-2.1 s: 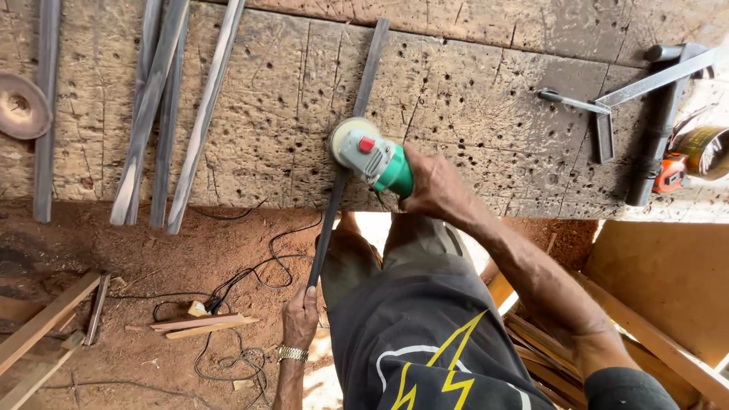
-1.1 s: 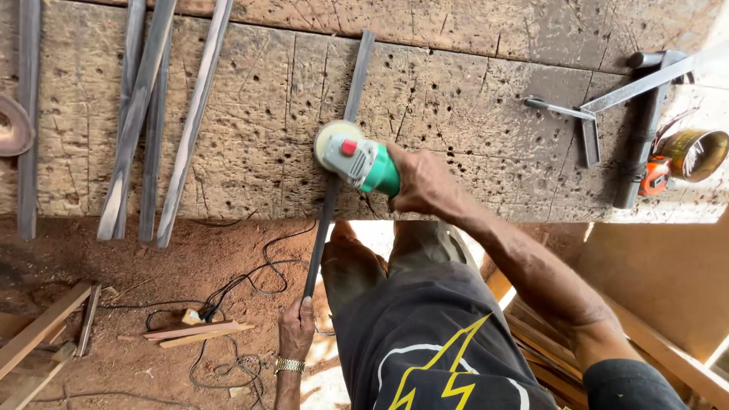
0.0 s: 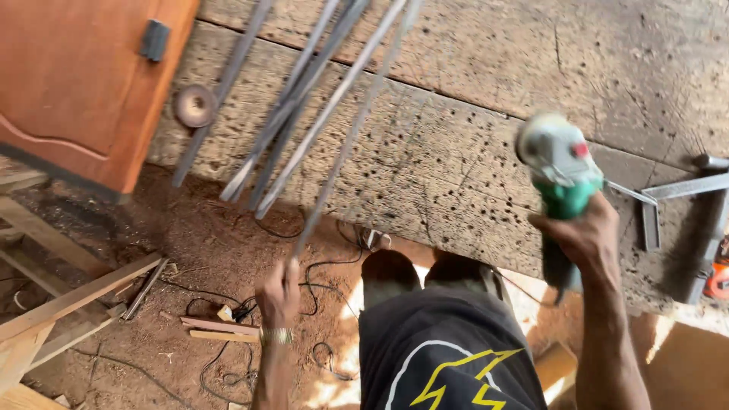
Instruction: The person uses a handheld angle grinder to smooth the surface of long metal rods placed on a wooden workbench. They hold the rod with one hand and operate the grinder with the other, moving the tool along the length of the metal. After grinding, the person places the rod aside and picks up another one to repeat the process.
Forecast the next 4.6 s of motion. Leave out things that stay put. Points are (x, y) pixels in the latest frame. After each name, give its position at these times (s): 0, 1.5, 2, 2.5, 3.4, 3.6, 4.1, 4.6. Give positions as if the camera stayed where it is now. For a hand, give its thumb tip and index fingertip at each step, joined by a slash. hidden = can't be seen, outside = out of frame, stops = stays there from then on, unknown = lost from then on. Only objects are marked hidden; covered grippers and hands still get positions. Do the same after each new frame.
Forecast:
green angle grinder: (563, 188) (445, 270) (400, 284) (417, 262) (411, 268) (437, 236) (466, 189) (495, 144)
long dark gray rod: (355, 128) (279, 80) stops
long dark gray rod: (231, 74) (436, 168) (427, 195) (423, 205) (426, 200) (430, 196) (438, 171) (438, 173)
left hand: (291, 263)/(292, 273) (377, 261)/(368, 252) (362, 290)/(365, 283) (360, 289)/(360, 278) (359, 291)/(359, 285) (359, 291)/(358, 285) (357, 292)/(354, 290) (351, 301)/(347, 300)
right hand: (531, 218)/(559, 186) (448, 310)/(457, 268) (414, 317)/(420, 284) (436, 302)/(439, 264) (432, 303)/(431, 266) (457, 275)/(456, 232) (491, 228)/(487, 189) (515, 183)/(512, 141)

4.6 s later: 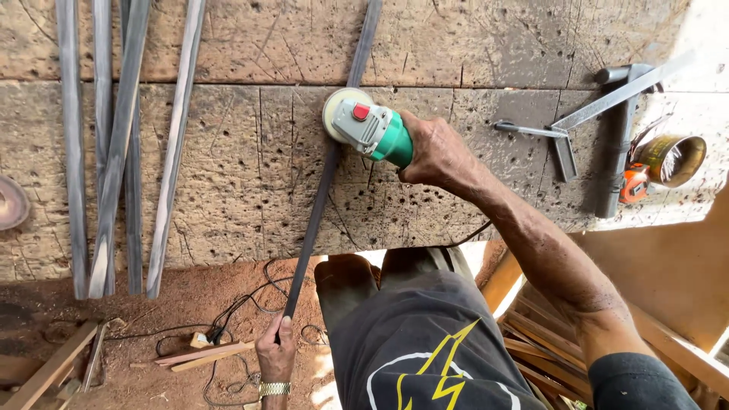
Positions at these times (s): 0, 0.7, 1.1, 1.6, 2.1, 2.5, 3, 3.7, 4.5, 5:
green angle grinder: (374, 129) (413, 38) (373, 91) (414, 32) (352, 182) (330, 297) (514, 327) (545, 317) (353, 272) (317, 266)
long dark gray rod: (333, 157) (328, 172) (324, 167) (323, 169) (322, 167) (332, 153) (358, 175) (385, 90) (311, 143) (301, 182)
left hand: (288, 320)/(286, 313) (282, 320)/(280, 312) (285, 316)/(283, 309) (283, 319)/(282, 314) (283, 316)/(282, 311) (283, 319)/(289, 313) (337, 184)/(356, 166) (317, 167)/(311, 172) (288, 292)/(302, 288) (281, 312)/(288, 311)
right hand: (407, 170)/(391, 119) (426, 87)/(426, 36) (405, 136)/(392, 88) (427, 83)/(430, 31) (388, 219)/(372, 181) (367, 324)/(352, 291) (489, 358)/(523, 321) (507, 342)/(538, 318) (373, 309)/(366, 262) (355, 291)/(338, 258)

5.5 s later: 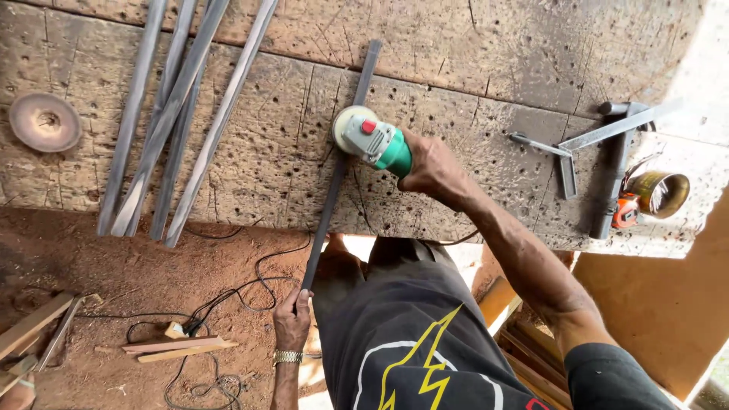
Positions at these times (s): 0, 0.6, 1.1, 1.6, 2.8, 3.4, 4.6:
green angle grinder: (377, 142) (395, 92) (398, 74) (367, 140) (480, 232) (452, 255) (347, 286)
long dark gray rod: (339, 171) (336, 177) (331, 173) (324, 175) (137, 74) hidden hidden
gray rod with pale tip: (173, 105) (173, 105) (173, 105) (173, 105) (173, 105) (178, 26) (121, 112)
long gray rod: (165, 91) (165, 91) (165, 91) (165, 91) (165, 91) (145, 36) hidden
long dark gray rod: (185, 116) (185, 116) (185, 116) (185, 116) (185, 116) hidden (367, 184)
left hand: (305, 289)/(309, 296) (305, 292)/(306, 297) (302, 290)/(306, 297) (302, 289)/(306, 298) (165, 194)/(141, 180) (141, 187)/(125, 188) (308, 304)/(301, 304)
right hand: (409, 180)/(392, 125) (418, 137)/(407, 96) (419, 121)/(406, 66) (404, 168)/(385, 133) (463, 269)/(487, 243) (441, 295)/(457, 262) (379, 314)/(377, 282)

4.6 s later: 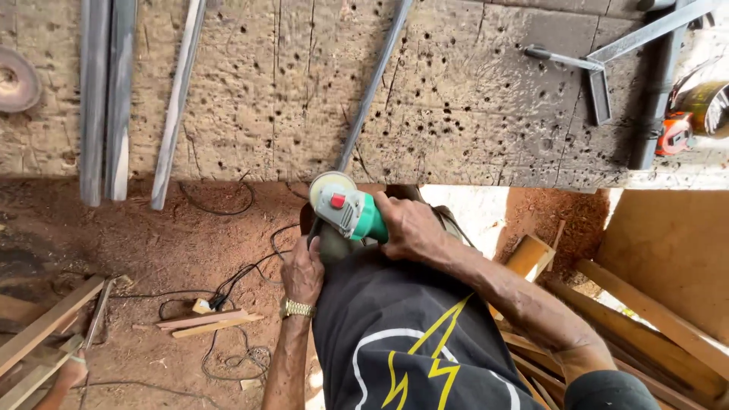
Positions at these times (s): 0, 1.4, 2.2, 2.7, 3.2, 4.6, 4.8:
green angle grinder: (351, 212) (348, 221) (449, 25) (419, 79) (376, 158) (378, 165) (410, 98)
long dark gray rod: (364, 108) (364, 127) (361, 127) (360, 129) (356, 140) (356, 134) (352, 139)
left hand: (316, 239)/(310, 242) (309, 243)/(299, 253) (304, 250)/(297, 258) (309, 255)/(299, 263) (301, 272)/(297, 279) (298, 267)/(292, 277) (296, 267)/(290, 277)
right hand: (386, 239)/(381, 205) (380, 255)/(380, 219) (459, 74)/(465, 30) (444, 123)/(440, 79) (413, 186)/(407, 156) (412, 199)/(410, 165) (438, 137)/(433, 101)

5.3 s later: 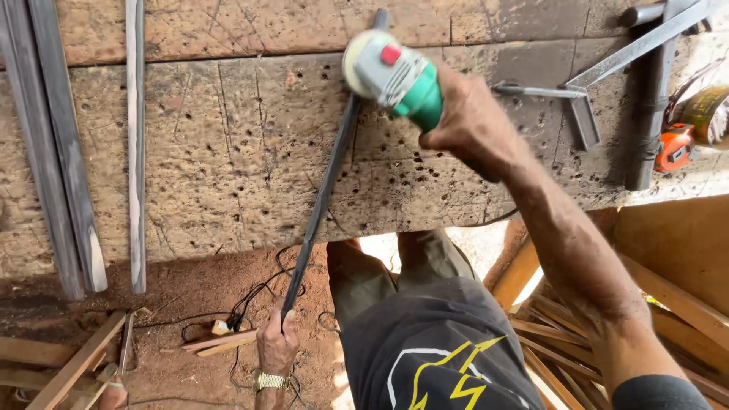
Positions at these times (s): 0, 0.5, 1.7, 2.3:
green angle grinder: (401, 80) (318, 271) (445, 39) (322, 295)
right hand: (423, 133)/(413, 71) (363, 289)/(350, 260) (439, 91)/(469, 26) (365, 323)/(352, 285)

